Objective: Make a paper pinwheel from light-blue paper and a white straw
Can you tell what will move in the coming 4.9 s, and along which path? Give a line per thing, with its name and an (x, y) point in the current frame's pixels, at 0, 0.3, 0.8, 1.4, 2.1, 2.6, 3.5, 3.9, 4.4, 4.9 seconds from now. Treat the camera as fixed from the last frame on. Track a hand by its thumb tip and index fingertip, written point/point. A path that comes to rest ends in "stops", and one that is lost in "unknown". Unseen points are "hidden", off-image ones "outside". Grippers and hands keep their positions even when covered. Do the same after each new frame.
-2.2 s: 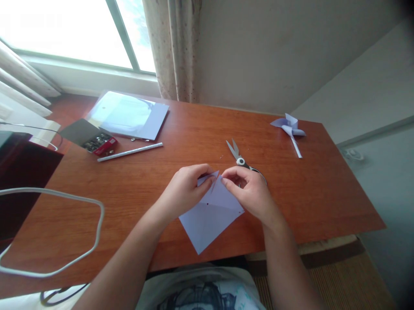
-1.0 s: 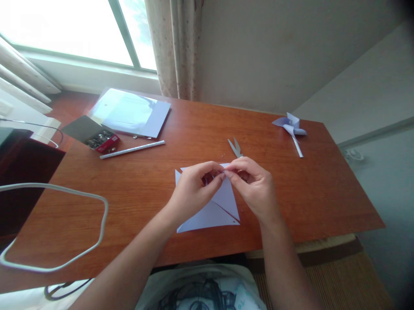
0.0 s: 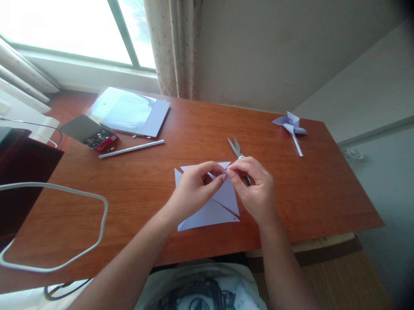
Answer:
light-blue paper square with diagonal cuts: (211, 201) (210, 198) (211, 196) (212, 195) (210, 195) (211, 195) (212, 195) (212, 194) (207, 184) (213, 204)

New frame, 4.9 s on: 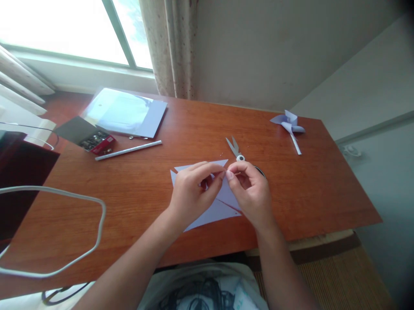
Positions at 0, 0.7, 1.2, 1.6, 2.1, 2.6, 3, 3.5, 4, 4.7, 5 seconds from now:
right hand: (228, 173)/(227, 176) (228, 174)/(225, 176) (230, 172)/(226, 177) (227, 175)/(221, 173) (229, 177)/(219, 169) (226, 176)/(223, 170) (226, 176)/(223, 174) (229, 174)/(224, 176) (228, 175)/(223, 175) (228, 175)/(221, 173) (228, 177)/(219, 172)

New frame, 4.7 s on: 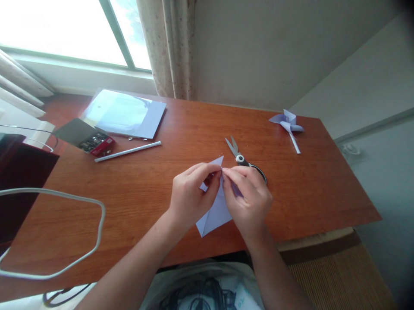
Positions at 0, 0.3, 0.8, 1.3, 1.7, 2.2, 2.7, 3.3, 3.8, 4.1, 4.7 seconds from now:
scissors with black and white handles: (241, 160) (241, 160) (241, 160) (241, 160) (241, 160) (241, 160) (241, 160) (242, 162) (252, 162) (259, 176) (240, 180)
right hand: (227, 175)/(220, 173) (227, 177)/(219, 172) (230, 179)/(218, 171) (228, 173)/(227, 176) (230, 174)/(228, 178) (230, 174)/(230, 178) (229, 175)/(228, 180) (246, 176)/(252, 167) (256, 180)/(256, 165) (270, 220)/(249, 179) (246, 195)/(245, 170)

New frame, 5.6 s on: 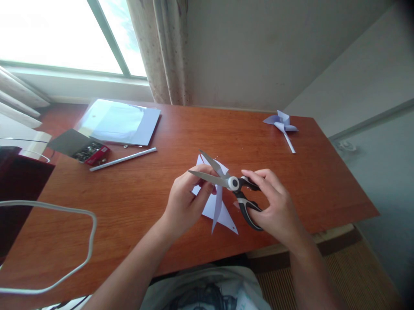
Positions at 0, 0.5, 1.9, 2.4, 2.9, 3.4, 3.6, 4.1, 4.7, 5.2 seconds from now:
light-blue paper square with diagonal cuts: (214, 199) (212, 204) (213, 200) (209, 199) (208, 187) (209, 200) (208, 207) (206, 212) (206, 213) (217, 193)
scissors with black and white handles: (235, 184) (235, 184) (241, 183) (245, 166) (248, 164) stops
left hand: (213, 181)/(218, 184) (222, 181)/(217, 181) (221, 182)/(220, 184) (218, 178)/(217, 181) (218, 179)/(217, 177) (216, 180)/(215, 176) (216, 179)/(216, 177) (220, 180)/(218, 181) (222, 178)/(217, 186) (182, 154)/(182, 151)
right hand: (244, 199)/(240, 172) (244, 198)/(239, 171) (242, 201)/(246, 173) (244, 179)/(249, 167) (252, 178)/(255, 168) (223, 182)/(217, 182) (223, 181)/(218, 184) (223, 185)/(218, 188) (223, 187)/(219, 191) (242, 176)/(237, 177)

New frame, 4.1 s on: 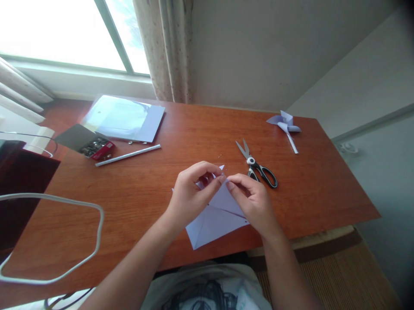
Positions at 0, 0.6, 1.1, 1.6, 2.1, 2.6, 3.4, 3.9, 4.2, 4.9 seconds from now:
light-blue paper square with diagonal cuts: (210, 208) (210, 210) (220, 191) (227, 187) (223, 185) (217, 184) (217, 183) (218, 184) (217, 183) (212, 197)
left hand: (225, 177)/(222, 179) (227, 176)/(221, 184) (187, 151)/(187, 148) (206, 158)/(197, 151) (204, 159)/(201, 164) (203, 157)/(198, 162) (201, 156)/(196, 161) (201, 157)/(195, 163) (203, 157)/(197, 163) (212, 169)/(210, 174)
right hand: (227, 183)/(222, 186) (227, 185)/(222, 189) (245, 174)/(241, 175) (256, 172)/(252, 172) (251, 173)/(249, 174) (247, 175)/(245, 176) (246, 175)/(244, 175) (247, 174)/(246, 174) (245, 176)/(243, 176) (257, 179)/(253, 178)

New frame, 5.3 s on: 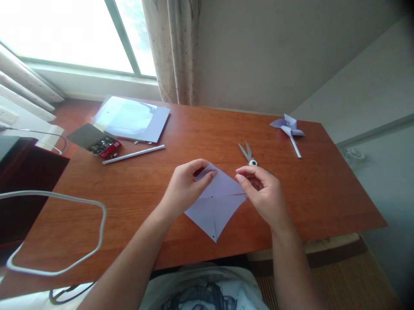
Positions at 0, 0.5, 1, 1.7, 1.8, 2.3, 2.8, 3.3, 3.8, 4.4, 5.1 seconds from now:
left hand: (217, 173)/(215, 177) (215, 171)/(216, 165) (218, 172)/(219, 171) (222, 176)/(223, 178) stops
right hand: (239, 176)/(236, 174) (223, 173)/(219, 174) (227, 171)/(224, 170) (224, 171)/(223, 170) (222, 171)/(221, 170) (224, 174)/(222, 174) (229, 177)/(221, 173) (232, 176)/(220, 173) (235, 172)/(228, 170) (226, 173)/(225, 176) (226, 173)/(225, 176)

